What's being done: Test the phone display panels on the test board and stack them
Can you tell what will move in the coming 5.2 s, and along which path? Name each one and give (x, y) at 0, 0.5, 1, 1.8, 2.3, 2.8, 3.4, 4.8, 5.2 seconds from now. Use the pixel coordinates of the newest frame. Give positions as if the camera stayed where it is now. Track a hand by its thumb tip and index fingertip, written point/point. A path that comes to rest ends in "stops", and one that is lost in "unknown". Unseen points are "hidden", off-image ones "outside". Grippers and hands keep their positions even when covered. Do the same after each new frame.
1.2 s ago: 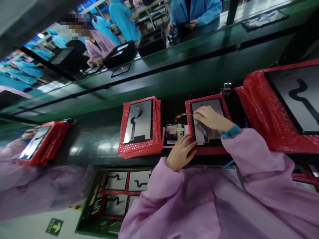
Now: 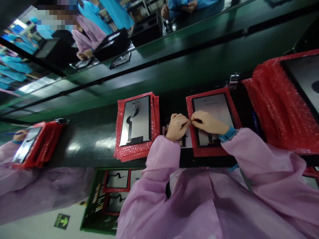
display panel with black flex cable: (213, 119) (213, 119) (212, 119) (209, 116) (133, 116) (136, 121) stops
red bubble wrap sleeve: (213, 123) (213, 123) (211, 123) (211, 121) (136, 124) (139, 126) (136, 127) stops
display panel with black flex cable: (307, 86) (307, 86) (307, 86) (307, 86) (307, 86) (307, 86) (307, 86) (221, 123) (216, 122)
red bubble wrap sleeve: (302, 95) (302, 95) (302, 95) (302, 95) (302, 95) (302, 95) outside (223, 128) (218, 126)
orange test flex cable: (182, 116) (176, 111) (182, 109) stops
left hand: (190, 121)/(189, 126) (173, 112)/(176, 110) (206, 146)/(209, 135) (198, 132)/(192, 124) (122, 128)/(120, 126) (121, 134)/(118, 133) (248, 159)/(254, 156) (211, 138)/(206, 129) (201, 137)/(196, 125)
right hand: (192, 123)/(194, 125) (203, 108)/(202, 112) (226, 96)/(224, 99) (227, 91)/(230, 85) (207, 103)/(205, 98) (208, 108)/(207, 104) (305, 134)/outside (250, 143)/(253, 128) (235, 139)/(243, 126)

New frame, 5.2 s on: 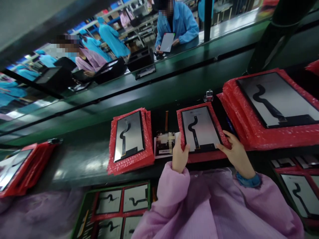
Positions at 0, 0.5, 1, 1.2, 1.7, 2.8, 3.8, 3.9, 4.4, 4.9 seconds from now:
orange test flex cable: (166, 121) (166, 121) (161, 118) (159, 114) (161, 116) (174, 129) (175, 129) stops
left hand: (188, 143)/(183, 133) (171, 126)/(167, 121) (166, 123)/(160, 116) (165, 118)/(163, 116) (166, 117)/(168, 120) (178, 130)/(178, 135) stops
right hand: (216, 142)/(222, 131) (202, 135)/(199, 126) (189, 132)/(189, 117) (189, 130)/(189, 117) (190, 130)/(185, 119) (181, 128)/(186, 132) (182, 129)/(186, 133) (182, 129)/(185, 133) (181, 129)/(185, 133) (181, 130)/(182, 133)

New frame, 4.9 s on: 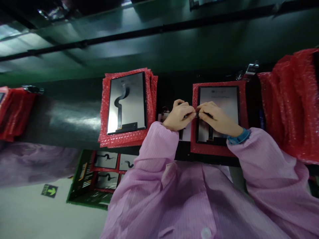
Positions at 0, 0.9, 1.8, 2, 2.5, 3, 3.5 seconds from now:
display panel with black flex cable: (218, 115) (218, 115) (218, 115) (218, 115) (218, 115) (222, 114) (184, 110)
orange test flex cable: (194, 112) (191, 112) (185, 105) (185, 105) (185, 105) (185, 105) hidden
left hand: (194, 113)/(191, 118) (196, 113)/(193, 116) (176, 134)/(181, 126) (176, 137)/(181, 128) (180, 139)/(187, 130) (198, 138)/(203, 130) (172, 95)/(182, 86)
right hand: (199, 114)/(198, 118) (198, 115)/(199, 118) (228, 89)/(220, 96) (231, 89)/(222, 95) (240, 115)/(238, 114) (246, 129)/(249, 125) (194, 132)/(196, 118)

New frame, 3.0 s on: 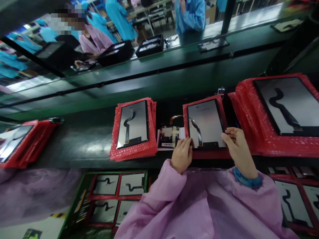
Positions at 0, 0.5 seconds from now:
display panel with black flex cable: (206, 124) (176, 124)
left hand: (190, 145)/(194, 138) (165, 113)/(172, 107)
right hand: (222, 132)/(226, 130) (183, 137)/(185, 128)

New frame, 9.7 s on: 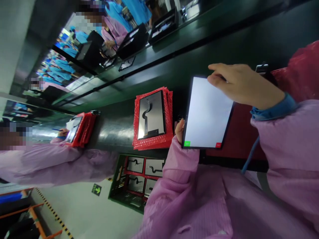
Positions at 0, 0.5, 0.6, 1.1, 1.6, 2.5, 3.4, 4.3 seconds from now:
display panel with black flex cable: (208, 113) (222, 118) (222, 116) (224, 118) (233, 118) hidden (230, 119) (230, 119)
orange test flex cable: hidden (196, 107) (196, 107) (196, 107) (196, 107) (196, 107) (201, 114) (204, 117)
right hand: (209, 77)/(207, 68) (216, 79)/(220, 80) (219, 78)/(222, 79) (223, 77)/(226, 79) (232, 78)/(237, 70) unknown

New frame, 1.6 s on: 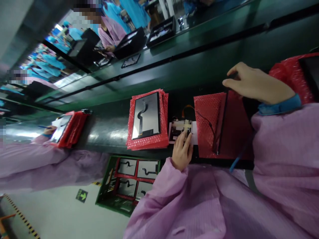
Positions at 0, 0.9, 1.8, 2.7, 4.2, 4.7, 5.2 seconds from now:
display panel with black flex cable: (223, 120) hidden (221, 121) (221, 121) (221, 116) (220, 115) (141, 103)
red bubble wrap sleeve: (224, 125) (224, 125) (224, 125) (224, 125) (224, 120) (223, 120) (145, 123)
orange test flex cable: (188, 108) (188, 108) (195, 116) (197, 118) (185, 107) stops
left hand: (191, 145)/(193, 134) (197, 150)/(206, 142) (197, 115)/(198, 118) (198, 119)/(199, 123) (211, 144)/(212, 126) (201, 134)/(197, 124) (131, 122)/(130, 120)

